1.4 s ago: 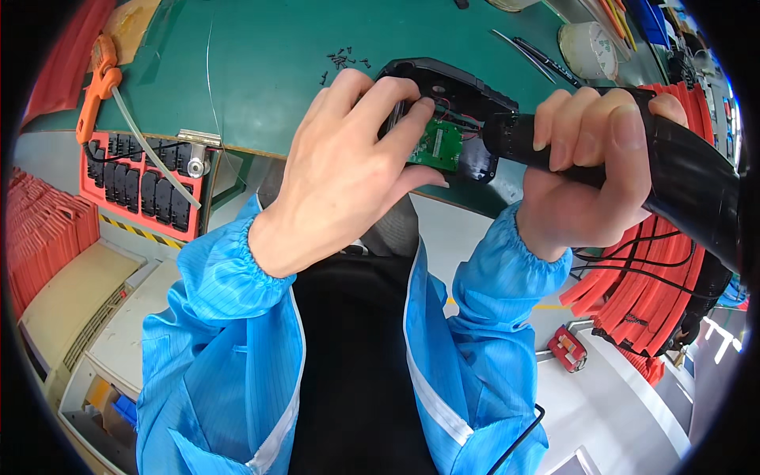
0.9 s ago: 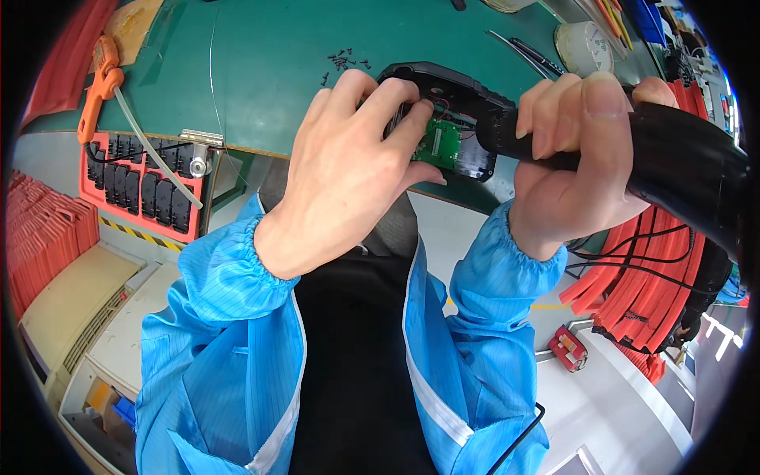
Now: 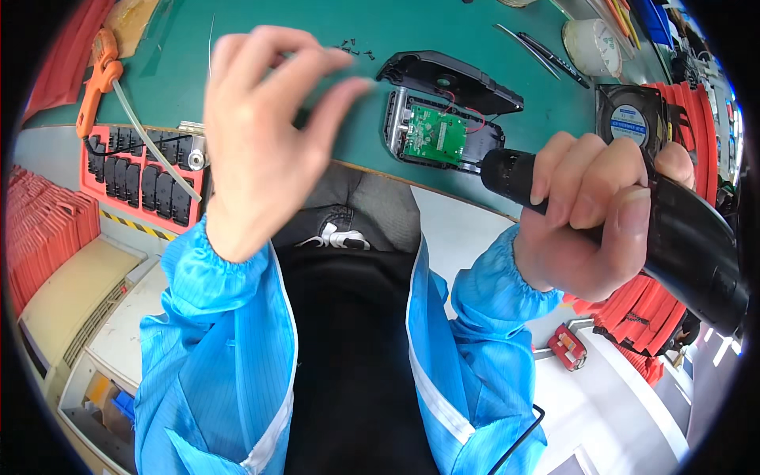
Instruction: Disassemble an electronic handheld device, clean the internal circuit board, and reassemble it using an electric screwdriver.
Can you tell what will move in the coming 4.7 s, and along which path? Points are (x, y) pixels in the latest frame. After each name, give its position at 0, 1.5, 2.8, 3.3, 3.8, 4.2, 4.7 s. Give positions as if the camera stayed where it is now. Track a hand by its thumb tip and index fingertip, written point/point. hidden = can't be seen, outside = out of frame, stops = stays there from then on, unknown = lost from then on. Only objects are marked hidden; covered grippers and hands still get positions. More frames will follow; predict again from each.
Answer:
black electric screwdriver: (612, 214) (598, 217) (592, 219) (586, 206) (574, 211) (601, 217) (587, 204)
black device front housing with display: (445, 137) hidden (450, 141) (451, 144) (459, 143) stops
right hand: (643, 217)/(675, 117) (626, 237)/(666, 173) (637, 244)/(691, 166) (665, 223)/(679, 140) (647, 197)/(636, 158) (688, 227)/(661, 258) (659, 220)/(639, 257)

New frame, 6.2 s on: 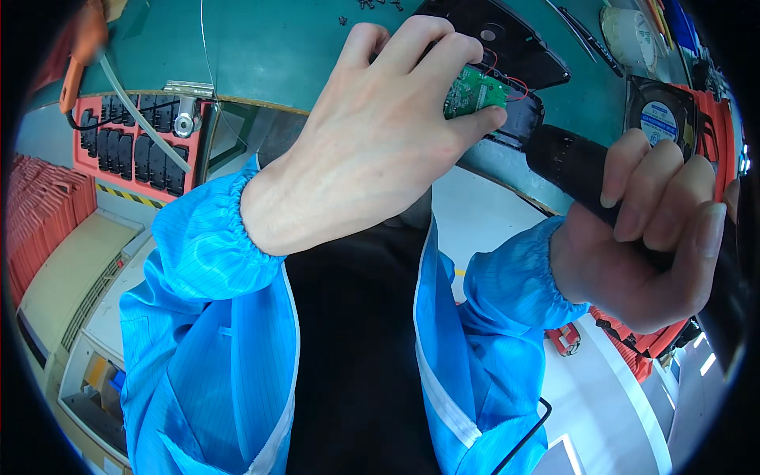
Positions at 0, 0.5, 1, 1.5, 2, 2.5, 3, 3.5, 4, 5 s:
black electric screwdriver: (629, 199) (629, 199) (631, 199) (660, 205) (685, 214) (677, 218) (675, 211) (699, 74) hidden hidden
black device front housing with display: hidden (494, 112) (491, 112) (493, 109) (485, 108) (489, 101) (489, 101) (489, 101) (489, 101) (468, 102)
right hand: (693, 223)/(661, 259) (704, 217)/(668, 259) (702, 223)/(671, 258) (728, 252)/(712, 265) unknown

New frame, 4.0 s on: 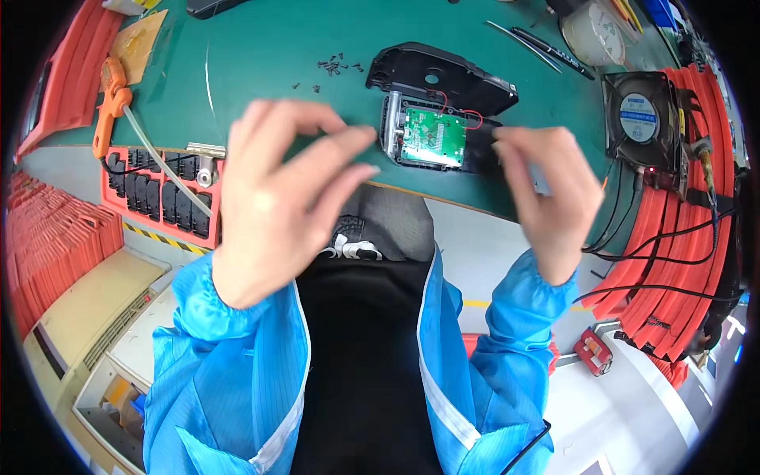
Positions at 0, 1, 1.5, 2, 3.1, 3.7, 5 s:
black electric screwdriver: hidden hidden hidden hidden (506, 131) (500, 122) (587, 192)
left hand: (345, 172)/(359, 128) (381, 209)/(413, 170) (383, 210)/(413, 171) (384, 191)/(406, 140) (404, 178)/(436, 144) (405, 174)/(437, 144) (420, 175)/(419, 147)
right hand: (510, 145)/(517, 125) (473, 192)/(466, 149) (475, 189)/(465, 151) (592, 105)/(605, 85) (670, 201)/(673, 159) (646, 136)/(627, 34) (731, 281)/(721, 276)

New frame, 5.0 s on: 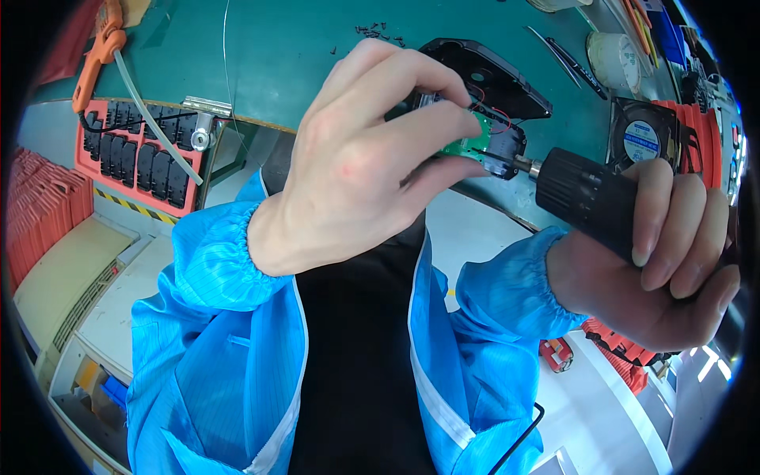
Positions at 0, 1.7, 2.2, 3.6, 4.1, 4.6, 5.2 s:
green circuit board: (469, 137) (471, 131) (498, 98) (508, 95) stops
left hand: (445, 164)/(456, 136) (408, 190)/(428, 159) (432, 84)/(448, 60) (456, 103)/(468, 79) (458, 104)/(467, 80) (456, 103)/(466, 79) (451, 101)/(463, 80)
right hand: (718, 304)/(711, 299) (499, 168)/(502, 142) (531, 123)/(528, 107) outside outside outside outside

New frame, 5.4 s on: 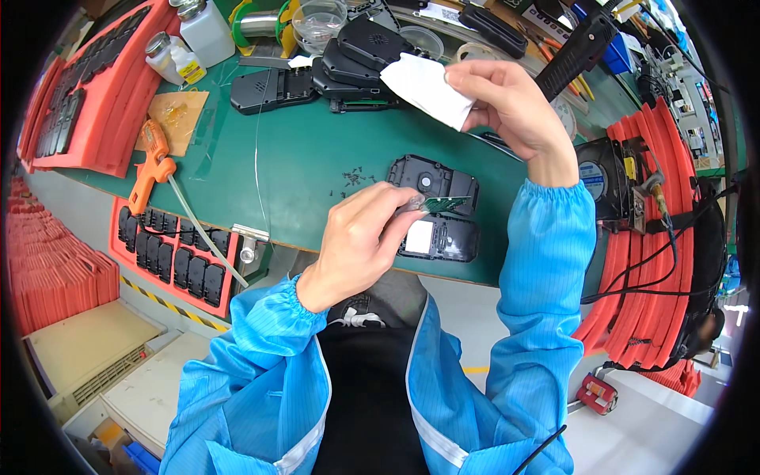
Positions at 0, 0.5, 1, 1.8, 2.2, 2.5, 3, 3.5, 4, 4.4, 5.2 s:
green circuit board: (439, 204) (446, 206) (448, 204) (450, 202) (444, 202) (440, 204) (438, 201) (437, 199) (433, 199) (424, 188) (422, 173)
white cleaning cloth: (429, 89) (444, 46) hidden hidden (565, 96) (520, 110) (502, 77) (505, 83) (518, 78) (488, 113) (426, 185)
white solvent dispenser bottle with metal cap: (207, 32) (207, 32) (213, 30) (199, 2) (486, 99) (461, 116) (459, 90) (462, 91) (463, 99) stops
left hand: (412, 213)/(416, 196) (424, 213)/(424, 199) (415, 221)/(413, 212) (424, 212)/(423, 200) (421, 212)/(420, 199) (413, 212)/(413, 198) (411, 210)/(411, 196) (410, 210)/(409, 196) (401, 210)/(399, 193) (404, 199)/(402, 175) (405, 186)/(403, 166)
right hand: (447, 73)/(432, 72) outside/(405, 7) outside unknown

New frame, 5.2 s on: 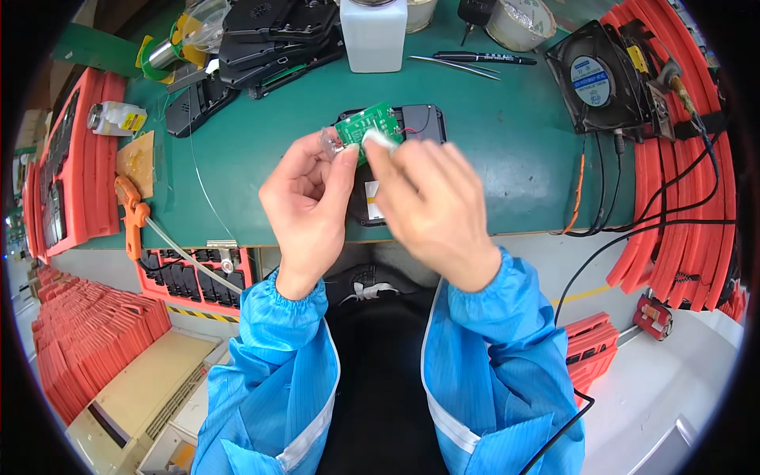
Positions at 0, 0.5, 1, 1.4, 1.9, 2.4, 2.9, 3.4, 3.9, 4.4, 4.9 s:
green circuit board: (367, 128) (370, 134) (373, 130) (378, 131) (385, 132) (392, 134) (400, 137) (408, 160) (408, 180) (404, 184) (395, 211)
black device front housing with display: (370, 202) (370, 202) (370, 202) (370, 202) (370, 202) (370, 202) (370, 202) (370, 202) (370, 202) (370, 202) (413, 202)
white cleaning cloth: (378, 140) (391, 125) (398, 165) (276, 42) (277, 34) (280, 23) (280, 23) hidden hidden hidden hidden
left hand: (351, 150)/(343, 128) (355, 154)/(347, 132) (350, 150)/(342, 132) (356, 156)/(351, 136) (358, 157)/(356, 143) (369, 157)/(361, 138) (379, 162)/(369, 145) (364, 175)/(378, 141) (383, 214)/(388, 162) (370, 211)/(378, 163) (364, 246)/(380, 207)
right hand: (400, 174)/(378, 134) (403, 175)/(381, 131) (418, 188)/(389, 155) (315, 54)/(293, 28) (297, 48)/(281, 24) (386, 301)/(320, 285) (461, 292)/(417, 259) (444, 160)/(436, 133) (434, 186)/(445, 173) (441, 220)/(471, 196) (434, 229)/(463, 204)

